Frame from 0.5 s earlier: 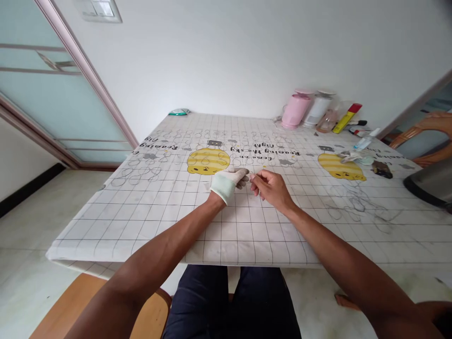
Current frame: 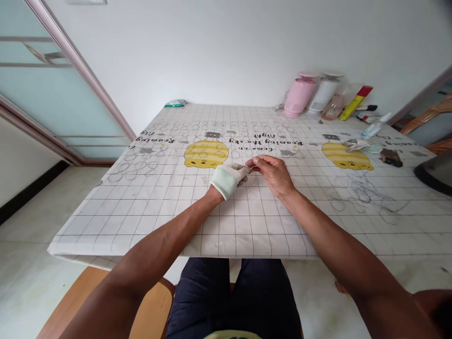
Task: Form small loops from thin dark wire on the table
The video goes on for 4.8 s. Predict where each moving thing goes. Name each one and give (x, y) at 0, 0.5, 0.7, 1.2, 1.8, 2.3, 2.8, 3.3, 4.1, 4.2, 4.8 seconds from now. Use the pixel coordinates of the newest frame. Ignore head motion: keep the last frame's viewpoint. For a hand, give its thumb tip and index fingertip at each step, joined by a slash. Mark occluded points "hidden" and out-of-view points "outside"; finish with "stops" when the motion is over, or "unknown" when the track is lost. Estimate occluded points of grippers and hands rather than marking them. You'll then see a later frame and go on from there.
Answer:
thin dark wire piece: (249, 166) (253, 169) (254, 171) (255, 168) (254, 165) (258, 162) (250, 164) stops
left hand: (250, 169)/(251, 175) (252, 171)/(252, 177) (254, 174)/(254, 180) (250, 167)/(253, 174) (249, 162)/(251, 168) (257, 169)/(241, 152) (245, 169)/(244, 160) (249, 165)/(245, 158) (245, 161)/(246, 167) (245, 163)/(246, 168) (249, 159)/(251, 161)
right hand: (255, 158)/(250, 164) (266, 153)/(262, 163) (268, 154)/(264, 164) (270, 155)/(264, 162) (271, 154)/(264, 159) (275, 151)/(267, 154) (266, 156)/(258, 159) (271, 154)/(262, 157) (273, 155)/(268, 158) (272, 156)/(266, 157) (268, 156)/(259, 159)

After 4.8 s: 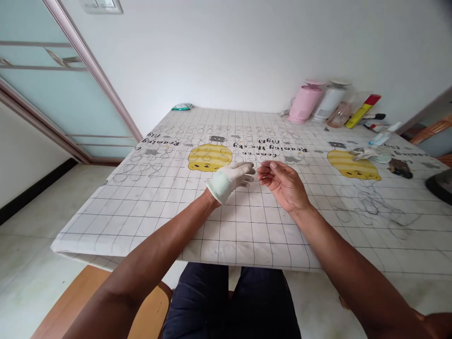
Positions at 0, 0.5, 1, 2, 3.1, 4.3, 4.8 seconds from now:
thin dark wire piece: (257, 169) (252, 167) (255, 170) (254, 179) (262, 168) (258, 167) (255, 168)
left hand: (253, 164)/(255, 167) (249, 164)/(251, 169) (253, 170)/(253, 177) (254, 188)/(248, 193) (259, 176)/(258, 175) (260, 175)/(257, 175) (255, 175)/(256, 176)
right hand: (273, 163)/(263, 165) (261, 169)/(254, 172) (256, 173)/(258, 172) (255, 185)/(251, 180) (267, 172)/(266, 169) (264, 174)/(255, 172) (262, 177)/(253, 175)

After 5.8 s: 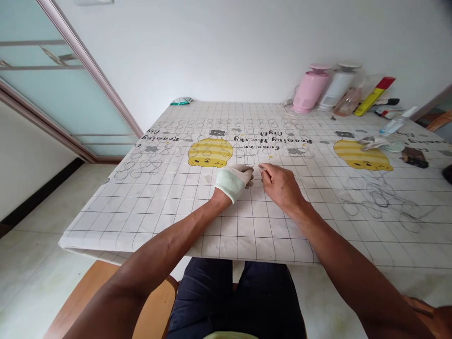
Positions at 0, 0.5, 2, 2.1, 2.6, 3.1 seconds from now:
right hand: (263, 171)/(258, 176) (261, 173)/(255, 172) (261, 171)/(268, 184) stops

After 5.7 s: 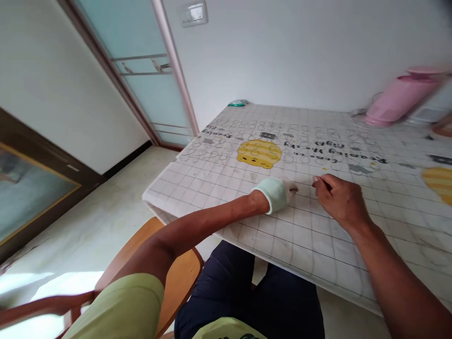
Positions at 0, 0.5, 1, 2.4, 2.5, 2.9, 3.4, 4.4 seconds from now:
thin dark wire piece: hidden hidden (446, 204) (387, 179) (357, 176) (312, 167) (308, 167) (310, 180)
left hand: (293, 190)/(293, 194) (303, 183)/(302, 188) (304, 185)/(305, 188) (309, 185)/(312, 184) (314, 189)/(316, 180) (308, 161)/(310, 164) (301, 153)/(300, 159) (311, 186)/(306, 194)

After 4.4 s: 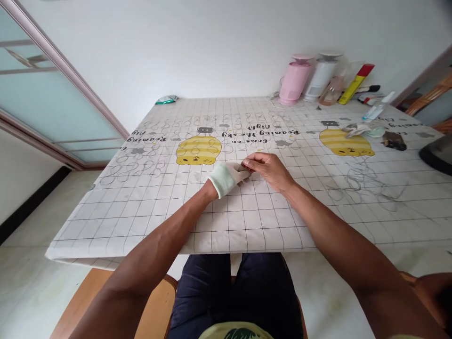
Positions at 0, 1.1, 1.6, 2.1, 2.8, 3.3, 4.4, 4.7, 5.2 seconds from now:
thin dark wire piece: (246, 167) (245, 166) (245, 166) (246, 171) (246, 176) (245, 177) (248, 158) stops
left hand: (250, 172)/(248, 180) (244, 169)/(241, 174) (244, 168)/(241, 172) (246, 174)/(240, 179) (243, 184)/(239, 186) (240, 182)/(236, 186) (245, 158)/(243, 162) (244, 156)/(247, 152) (244, 155)/(244, 165)
right hand: (243, 161)/(243, 167) (258, 149)/(254, 160) (262, 150)/(257, 160) (261, 154)/(258, 165) (262, 159)/(258, 171) (258, 157)/(257, 169) (266, 142)/(264, 150) (253, 149)/(252, 156) (248, 153)/(246, 163)

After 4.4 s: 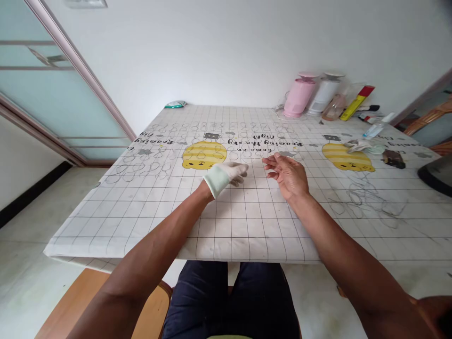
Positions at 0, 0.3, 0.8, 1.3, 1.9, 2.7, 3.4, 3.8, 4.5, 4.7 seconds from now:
left hand: (253, 166)/(249, 170) (252, 164)/(255, 161) (253, 163)/(251, 172) (255, 167)/(251, 177) (248, 163)/(251, 163) (246, 161)/(250, 164) (251, 171)/(253, 176) (251, 175)/(252, 182) (251, 172)/(249, 178) (252, 172)/(251, 178)
right hand: (274, 152)/(271, 159) (261, 158)/(259, 164) (257, 161)/(253, 170) (258, 169)/(252, 166) (255, 166)/(252, 162) (252, 167)/(250, 163) (251, 172)/(248, 166) (251, 176)/(246, 170) (254, 171)/(251, 166) (255, 169)/(253, 172)

